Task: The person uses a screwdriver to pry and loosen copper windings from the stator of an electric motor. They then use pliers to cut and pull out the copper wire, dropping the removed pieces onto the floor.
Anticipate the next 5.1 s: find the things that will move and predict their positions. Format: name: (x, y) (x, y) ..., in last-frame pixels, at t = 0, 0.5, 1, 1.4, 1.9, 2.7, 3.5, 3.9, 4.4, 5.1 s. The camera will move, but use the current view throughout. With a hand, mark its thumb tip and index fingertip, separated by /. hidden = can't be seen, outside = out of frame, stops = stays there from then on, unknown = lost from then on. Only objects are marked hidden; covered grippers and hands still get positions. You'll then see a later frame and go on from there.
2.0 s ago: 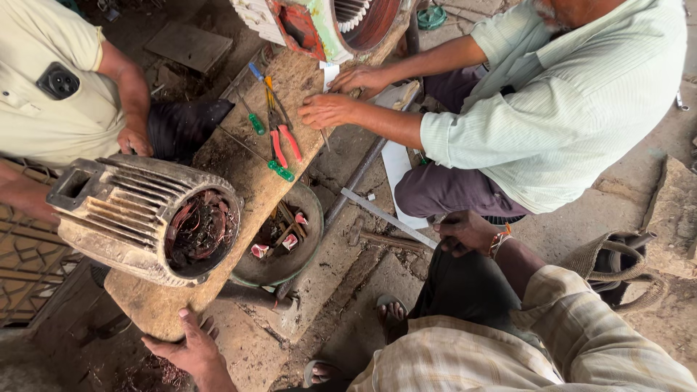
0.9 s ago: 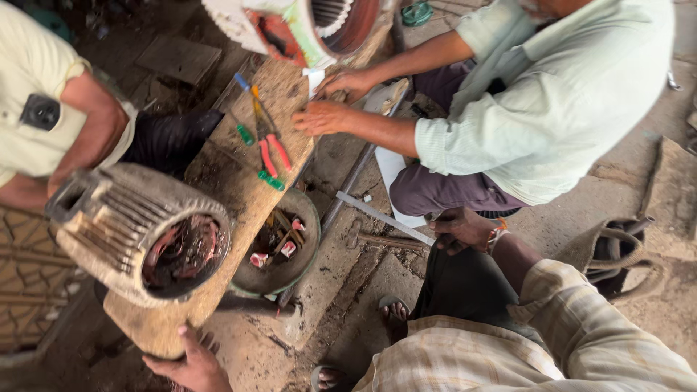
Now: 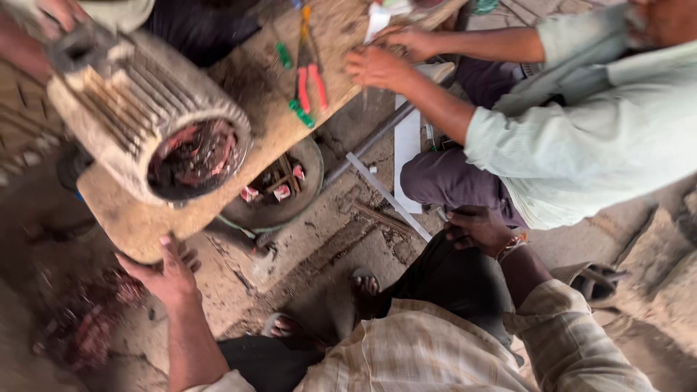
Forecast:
right hand: (448, 215)/(447, 218) (452, 214)/(452, 219) (453, 212)/(452, 218) (454, 211)/(452, 215) (455, 210)/(452, 213) (452, 210)/(450, 214) (458, 207)/(452, 209) stops

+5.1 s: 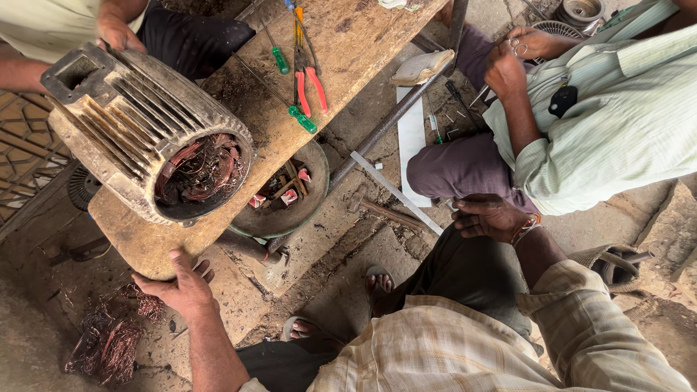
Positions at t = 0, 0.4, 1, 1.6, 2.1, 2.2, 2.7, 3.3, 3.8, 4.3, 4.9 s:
red-handled pliers: (308, 83) (308, 83) (308, 83) (308, 83) (308, 83) (308, 83) (308, 83) (306, 80) (331, 102) (345, 222) (241, 239)
left hand: (168, 251)/(128, 278) (154, 262)/(131, 268) (159, 264)/(135, 273) (172, 266)/(142, 285) (170, 262)/(136, 282) (173, 264)/(144, 281) (138, 240)/(123, 260) (147, 232)/(134, 258) (149, 235)/(143, 259) (152, 231)/(135, 260) (151, 231)/(139, 255)
right hand: (462, 204)/(456, 206) (521, 151)/(480, 148) (627, 164)/(505, 128) (442, 236)/(428, 235) (443, 215)/(431, 220) (439, 217)/(431, 220) (367, 182)/(379, 170) (310, 104)/(324, 85) (354, 109)/(353, 116) (358, 249)/(348, 245) (275, 237)/(261, 235)

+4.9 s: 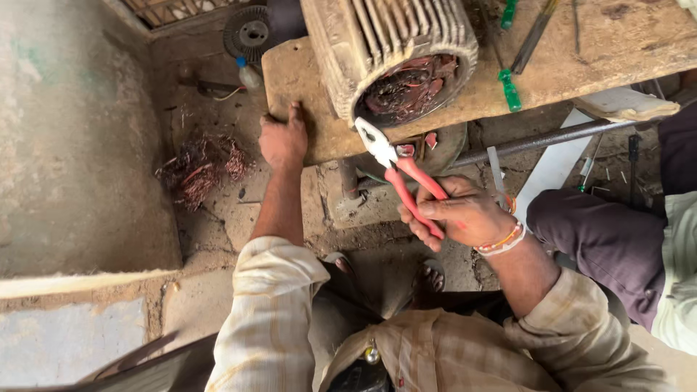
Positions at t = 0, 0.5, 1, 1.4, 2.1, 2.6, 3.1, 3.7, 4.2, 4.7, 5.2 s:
red-handled pliers: (400, 174) (430, 160) (558, 99) (550, 74) stops
long green-handled screwdriver: (501, 61) (501, 61) (501, 61) (501, 61) (596, 184) (564, 151) (552, 137) (564, 73) (545, 91) (543, 90) (519, 134)
left hand: (296, 106)/(270, 120) (296, 112)/(267, 121) (293, 105)/(270, 121) (293, 107)/(271, 122) (350, 168)/(338, 168) (398, 108)/(397, 98) (393, 113)/(394, 98) (395, 113)/(396, 96) (386, 111)/(391, 88) (387, 107)/(393, 83) (393, 112)/(391, 95)
right hand: (427, 193)/(409, 180) (433, 167)/(422, 177) (534, 131)/(557, 132) (497, 108)/(521, 88) (645, 217)/(656, 212) (610, 180)/(646, 182) (599, 151)/(638, 151) (618, 81)/(633, 68) (588, 103)/(625, 95) (592, 102)/(624, 82) (566, 149)/(598, 146)

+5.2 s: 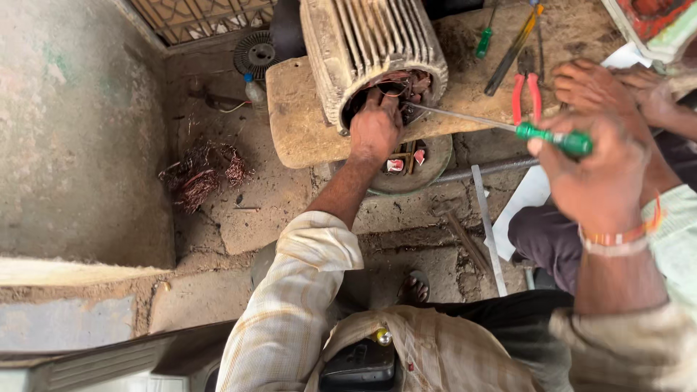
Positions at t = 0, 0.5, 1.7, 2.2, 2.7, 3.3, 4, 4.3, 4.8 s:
long green-handled screwdriver: (501, 125) (487, 153) (448, 206) (435, 203) (422, 197) (422, 207) (423, 188) (423, 206) (417, 195)
left hand: (393, 117)/(391, 101) (388, 119)/(394, 94) (324, 115)/(309, 102) unknown
right hand: (540, 138)/(565, 133) (509, 185)/(501, 166) (463, 250)/(470, 240) (437, 239)/(449, 236) (437, 241)/(451, 232) (431, 248)/(435, 245) (432, 217)/(442, 217) (422, 247)/(425, 250) (418, 224)/(425, 227)

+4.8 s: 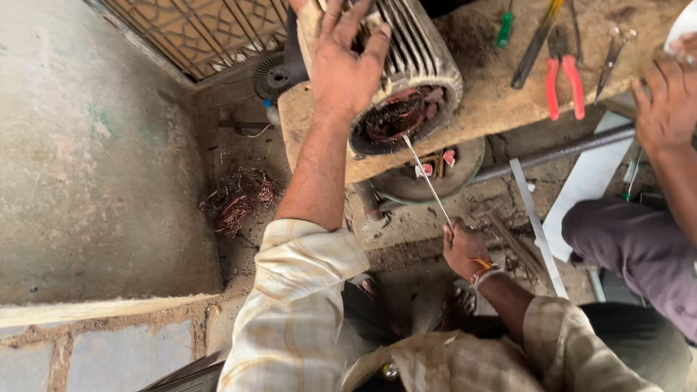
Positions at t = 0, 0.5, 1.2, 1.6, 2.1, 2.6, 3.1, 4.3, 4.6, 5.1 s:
long green-handled screwdriver: (439, 201) (445, 209) (440, 204) (435, 203) (413, 220) (413, 213) (473, 194) (481, 190) (479, 181) (498, 179)
left hand: (386, 31)/outside (385, 27)/outside (389, 33)/(366, 1) (383, 26)/outside (376, 30)/(349, 0) (381, 30)/(356, 24) (384, 32)/(359, 14) (378, 30)/(355, 1) (378, 35)/(355, 5) (381, 31)/outside
right hand: (442, 233)/(451, 233) (439, 231)/(439, 230) (439, 233)/(455, 227) (446, 228)/(454, 227) (417, 246)/(418, 252) (414, 237)/(407, 245) (472, 243)/(483, 219) (503, 244)/(501, 198) (491, 220)/(492, 186) (516, 214)/(516, 175)

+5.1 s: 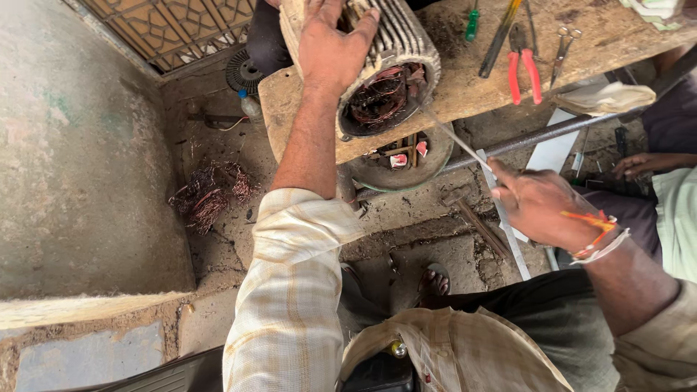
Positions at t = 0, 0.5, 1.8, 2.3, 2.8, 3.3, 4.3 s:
long green-handled screwdriver: (479, 160) (496, 127) (510, 108) (464, 164) (428, 207) (465, 175) (478, 178)
right hand: (496, 192)/(496, 157) (510, 143)/(521, 126) (516, 103)/(540, 93) (486, 167)/(493, 162) (452, 232)/(446, 216) (481, 212)/(479, 194) (494, 210)/(495, 184)

